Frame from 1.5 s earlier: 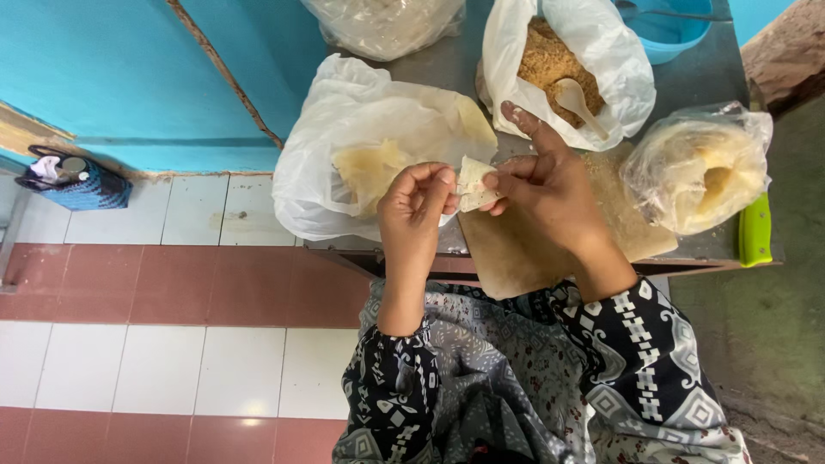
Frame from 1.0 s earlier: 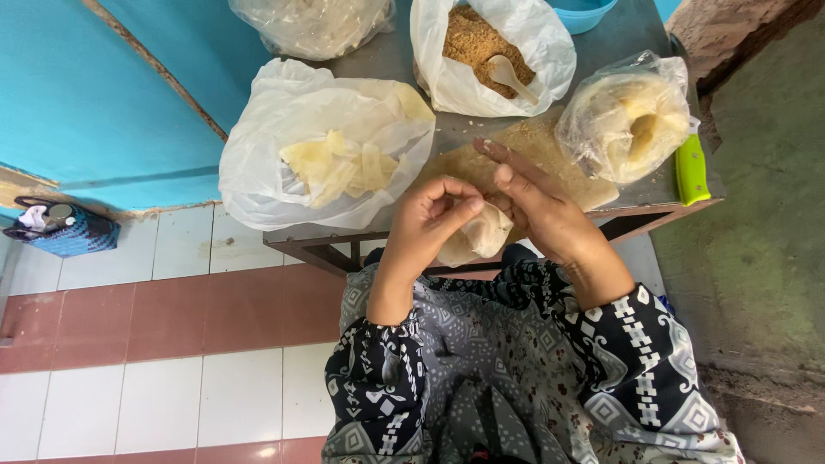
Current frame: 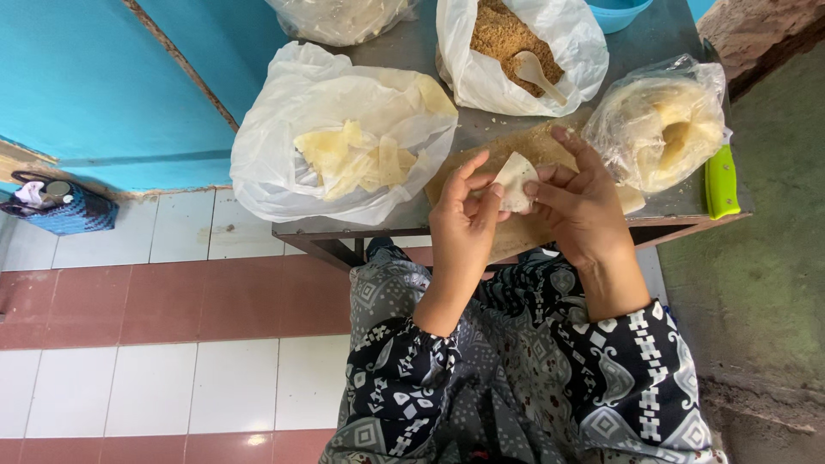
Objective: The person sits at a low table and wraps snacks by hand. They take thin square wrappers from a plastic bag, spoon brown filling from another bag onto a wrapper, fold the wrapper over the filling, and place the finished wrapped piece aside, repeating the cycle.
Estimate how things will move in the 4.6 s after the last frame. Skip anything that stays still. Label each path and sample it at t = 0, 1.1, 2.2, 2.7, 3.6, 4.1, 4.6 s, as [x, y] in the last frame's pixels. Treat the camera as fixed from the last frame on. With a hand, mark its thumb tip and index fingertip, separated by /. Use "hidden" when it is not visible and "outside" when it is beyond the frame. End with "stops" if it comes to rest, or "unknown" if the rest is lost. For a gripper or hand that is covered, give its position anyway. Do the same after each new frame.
thin pale square wrapper: [516, 182] [507, 204] stops
small pale wrapper piece: hidden hidden [331, 157] [335, 132] [419, 146] [441, 156] [531, 239]
left hand: [497, 188]/[484, 154] [311, 149]/[298, 136] [326, 164]/[320, 156] [323, 129]/[322, 120] [421, 149]/[401, 111] [429, 162]/[428, 153] [530, 242]/[525, 223]
right hand: [536, 182]/[556, 127] [554, 191]/[574, 158] [544, 194]/[551, 159] [412, 170]/[399, 152] [426, 128]/[440, 74] [471, 116]/[455, 95] [538, 226]/[536, 172]

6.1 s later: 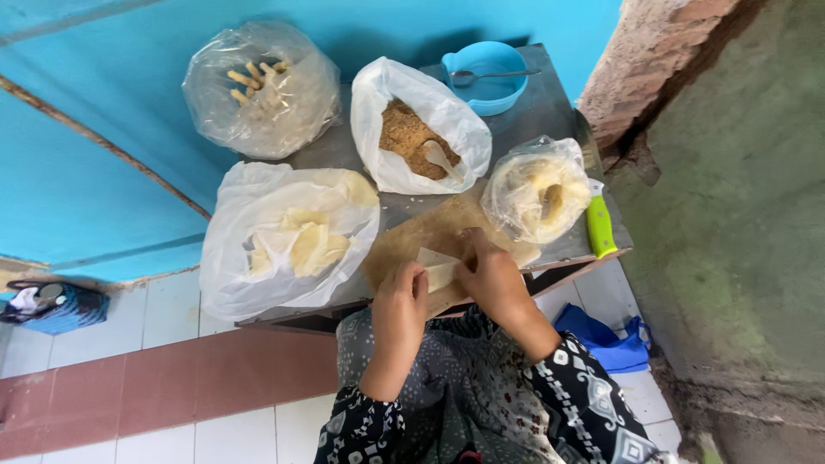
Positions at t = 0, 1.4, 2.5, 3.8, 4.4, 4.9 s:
thin pale square wrapper: [433, 259] [434, 272] [453, 265] [457, 258] [453, 261] [450, 266]
small pale wrapper piece: [441, 275] [443, 277] [456, 276] [456, 270] [456, 268] hidden
white plastic spoon: [438, 157] [438, 157] [439, 155] [454, 273] [433, 164] [438, 163]
left hand: [425, 275]/[420, 270] [467, 313]/[448, 279] [434, 278]/[427, 272] [437, 270]/[430, 275] [438, 274]/[438, 269] [443, 279]/[435, 274]
right hand: [464, 263]/[467, 236] [477, 277]/[441, 248] [462, 154]/[466, 108] [499, 314]/[468, 285] [465, 189]/[449, 148] [469, 253]/[470, 215]

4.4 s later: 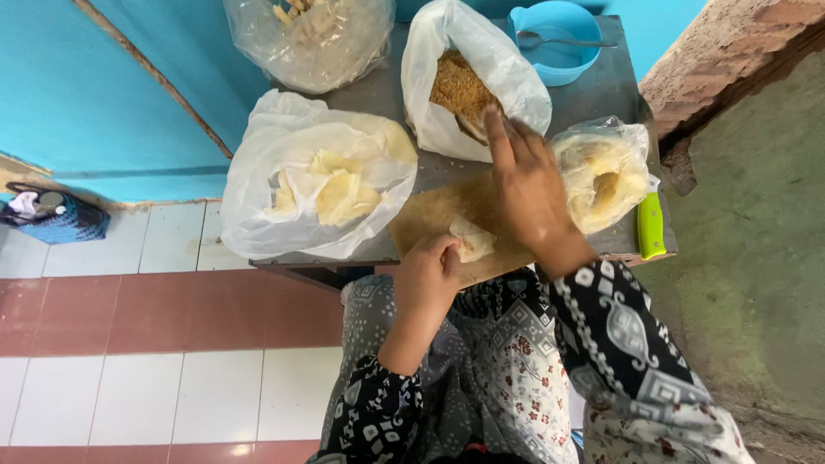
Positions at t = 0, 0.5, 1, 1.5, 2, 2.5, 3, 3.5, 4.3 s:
thin pale square wrapper: [472, 237] [468, 241] [466, 249] [460, 246] [463, 246] [456, 254] [457, 254] [459, 251] [459, 247]
left hand: [455, 247]/[456, 243] [460, 254]/[453, 247] [458, 260]/[454, 254] [466, 285]/[457, 265] [456, 258]/[451, 251] [452, 276]/[447, 264] [449, 250]/[437, 251] [452, 266]/[449, 253] [449, 248]/[445, 244]
right hand: [502, 163]/[496, 115] [490, 232]/[499, 193] [479, 250]/[472, 211] [485, 276]/[454, 255] [477, 251]/[481, 210] [467, 262]/[462, 227] [467, 250]/[472, 214] [468, 264]/[464, 239] [464, 257]/[455, 215]

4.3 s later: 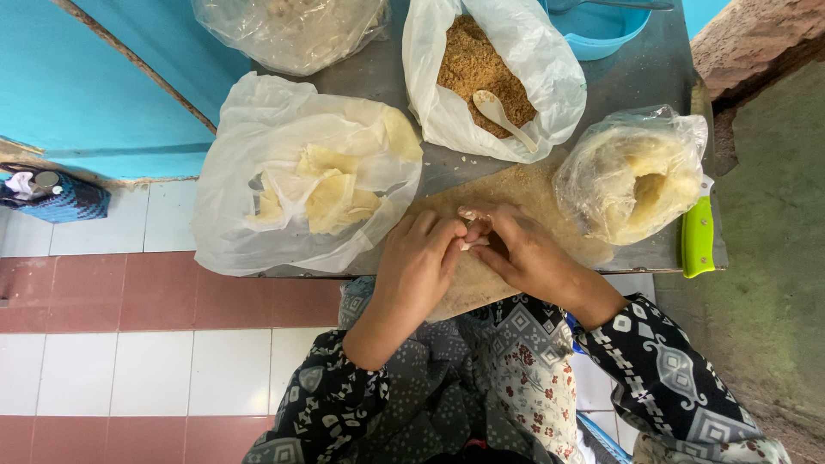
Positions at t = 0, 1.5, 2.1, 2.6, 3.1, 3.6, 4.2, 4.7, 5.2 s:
thin pale square wrapper: [469, 241] [464, 223] hidden hidden hidden hidden hidden hidden hidden
thin pale square wrapper: hidden hidden hidden [305, 190] [347, 188] [323, 178] [343, 190] [327, 182] [338, 182]
left hand: [459, 242]/[454, 239] [366, 206]/[339, 165] [307, 177]/[308, 173] [310, 186]/[312, 178] [351, 177]/[361, 170] [345, 185]/[343, 171] [356, 185]/[358, 174] [352, 185]/[341, 167] [356, 186]/[347, 166]
right hand: [475, 252]/[465, 207] [476, 238]/[468, 187] outside [376, 206]/[338, 153] [392, 162]/[401, 104] [347, 186]/[348, 110] [368, 174]/[387, 105] [361, 189]/[377, 104] [365, 187]/[378, 110]

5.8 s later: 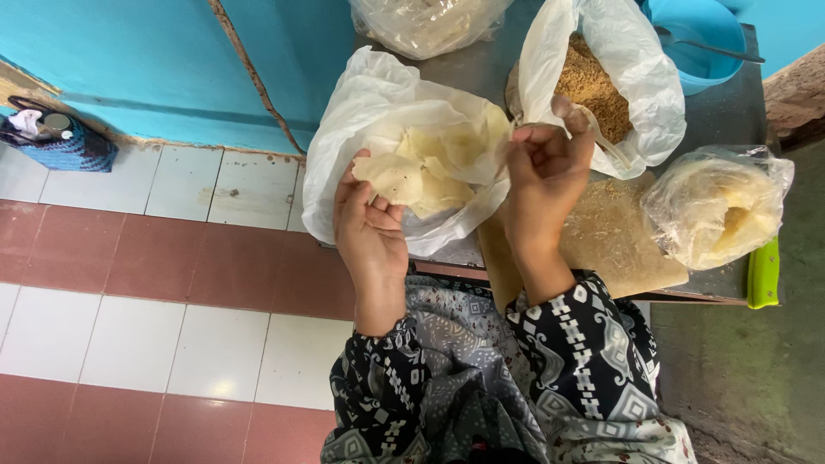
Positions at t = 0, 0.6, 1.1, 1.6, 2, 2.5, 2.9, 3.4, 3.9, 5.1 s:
thin pale square wrapper: [389, 178] [544, 258] [551, 248] [543, 246] [543, 246] [543, 246] [543, 246] [543, 246] [533, 241] [535, 244]
small pale wrapper piece: hidden hidden hidden hidden [361, 196] [525, 285] [520, 251] [521, 254] [525, 260] [533, 258]
left hand: [361, 182]/[365, 153] [526, 239]/[514, 226] [523, 244]/[524, 224] [342, 172]/[332, 163] [350, 191]/[352, 182] [511, 288]/[512, 271] [505, 249]/[504, 236] [511, 289]/[513, 256] [508, 273]/[516, 244] [506, 266]/[512, 244]
right hand: [495, 149]/[535, 99] [543, 246]/[582, 191] [562, 236]/[574, 193] [557, 199]/[573, 158] [496, 210]/[500, 175] [531, 275]/[544, 231] [543, 251]/[564, 218] [669, 242]/[672, 206] [529, 232]/[527, 187] [596, 218]/[581, 171]

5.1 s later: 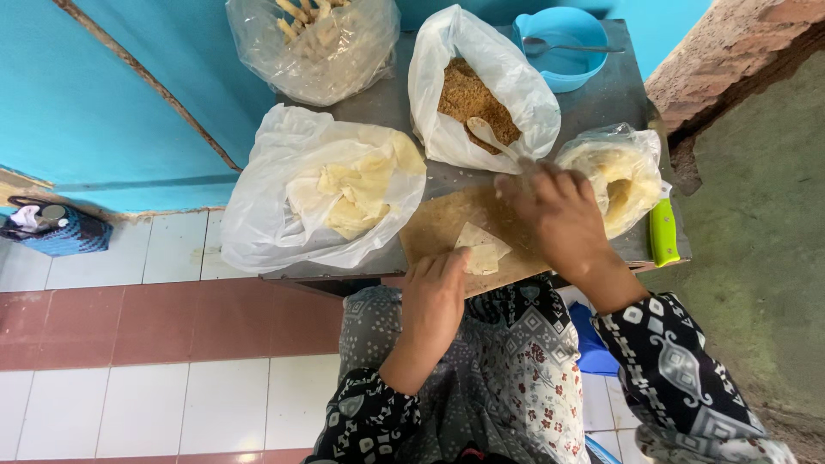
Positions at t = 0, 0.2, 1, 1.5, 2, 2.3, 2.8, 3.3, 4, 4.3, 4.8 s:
white plastic spoon: [489, 135] [489, 135] [488, 127] [508, 138] [499, 250] [488, 261] [487, 140] [482, 135] stops
left hand: [464, 271]/[464, 249] [466, 260]/[457, 244] [463, 256]/[453, 236] [456, 262]/[445, 238] [456, 255]/[446, 235] [458, 253]/[450, 233] [463, 257]/[451, 236] [468, 267]/[459, 254] [473, 267]/[474, 257] [469, 277]/[469, 265] [474, 282]/[468, 262]
right hand: [537, 212]/[512, 172] [584, 160]/[596, 118] [517, 119]/[528, 63] [544, 143]/[579, 100] [535, 260]/[555, 211] [525, 311]/[503, 270] [512, 182]/[515, 124] [492, 248]/[504, 192] [482, 256]/[484, 202] [513, 280]/[481, 248] [489, 266]/[485, 230]

